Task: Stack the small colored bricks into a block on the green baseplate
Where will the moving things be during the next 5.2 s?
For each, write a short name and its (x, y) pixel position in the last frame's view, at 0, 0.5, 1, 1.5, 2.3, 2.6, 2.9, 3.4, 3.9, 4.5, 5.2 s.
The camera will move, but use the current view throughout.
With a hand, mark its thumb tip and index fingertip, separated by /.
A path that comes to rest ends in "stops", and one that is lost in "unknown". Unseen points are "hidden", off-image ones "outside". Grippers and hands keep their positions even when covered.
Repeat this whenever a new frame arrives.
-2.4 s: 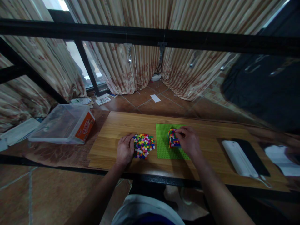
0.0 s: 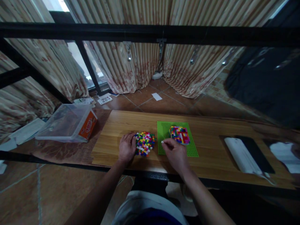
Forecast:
small white brick: (162, 142) (182, 133) hidden hidden hidden hidden hidden hidden hidden hidden hidden
small toy brick: hidden hidden hidden hidden hidden hidden hidden hidden (156, 146) (180, 135) (179, 133)
right hand: (163, 143)/(162, 144) (182, 134)/(181, 133) (179, 131)/(177, 132) (180, 131)/(177, 133) (180, 136)/(174, 133) (181, 137)/(175, 132) (177, 143)/(172, 139) (154, 149)/(151, 148) (157, 147)/(154, 147) (183, 138)/(180, 135) (181, 132)/(180, 133)

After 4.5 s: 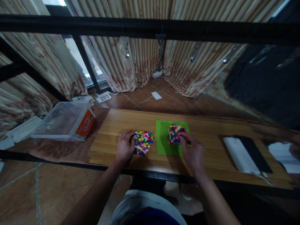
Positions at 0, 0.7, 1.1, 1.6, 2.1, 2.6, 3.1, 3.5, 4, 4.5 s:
right hand: (182, 137)/(179, 134) (180, 131)/(180, 133) (184, 130)/(183, 132) (180, 127)/(182, 128) (182, 127)/(182, 126) (154, 149)/(149, 148) (150, 149)/(149, 151) (151, 150)/(149, 151) (152, 150)/(148, 151) (165, 144)/(162, 144)

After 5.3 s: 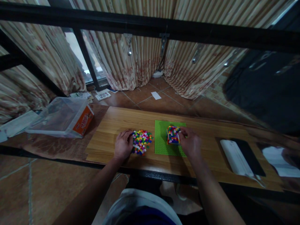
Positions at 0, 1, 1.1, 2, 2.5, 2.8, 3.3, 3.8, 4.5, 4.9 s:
small toy brick: hidden hidden hidden hidden hidden (148, 142) (167, 138) (181, 133) hidden hidden
right hand: (181, 132)/(178, 129) (181, 130)/(180, 129) (181, 130)/(180, 129) (166, 141)/(162, 140) (150, 143)/(147, 146) (150, 144)/(147, 146) (170, 139)/(166, 139) (183, 132)/(180, 133) (184, 131)/(182, 129) (182, 131)/(181, 129)

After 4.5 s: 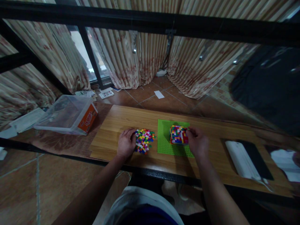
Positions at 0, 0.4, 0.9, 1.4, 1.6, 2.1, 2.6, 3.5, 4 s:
right hand: (188, 131)/(186, 129) (186, 130)/(185, 129) (184, 130)/(185, 127) (169, 138)/(187, 128) (172, 141)/(186, 128) (167, 146)/(165, 139) (151, 147)/(148, 148) (182, 134)/(178, 134) (181, 132)/(178, 132)

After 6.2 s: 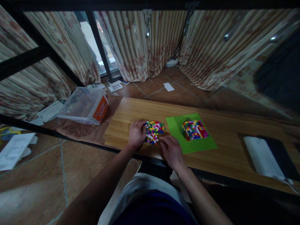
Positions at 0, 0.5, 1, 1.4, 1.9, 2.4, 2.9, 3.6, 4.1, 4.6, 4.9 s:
small toy brick: hidden hidden (171, 134) (194, 130) (190, 127) hidden hidden hidden hidden hidden hidden
right hand: (162, 142)/(158, 139) (159, 141)/(158, 141) (174, 137)/(169, 134) (195, 133)/(192, 130) (193, 127)/(192, 126) (192, 127)/(190, 125) (192, 127)/(192, 127) (193, 126)/(193, 125) (193, 124)/(194, 125) (195, 126)/(193, 125) (159, 145)/(158, 143)

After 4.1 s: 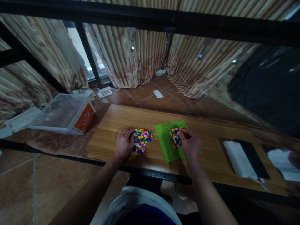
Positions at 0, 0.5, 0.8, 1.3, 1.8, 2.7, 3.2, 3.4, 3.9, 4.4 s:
small toy brick: hidden hidden hidden (144, 154) (178, 138) hidden hidden hidden hidden hidden
right hand: (180, 132)/(180, 132) (181, 134)/(179, 133) (147, 154)/(147, 152) (145, 153)/(145, 154) (180, 140)/(176, 137) (177, 133)/(175, 132) (181, 130)/(180, 129) (178, 129)/(179, 128) (177, 130)/(178, 128) (149, 152)/(145, 150)

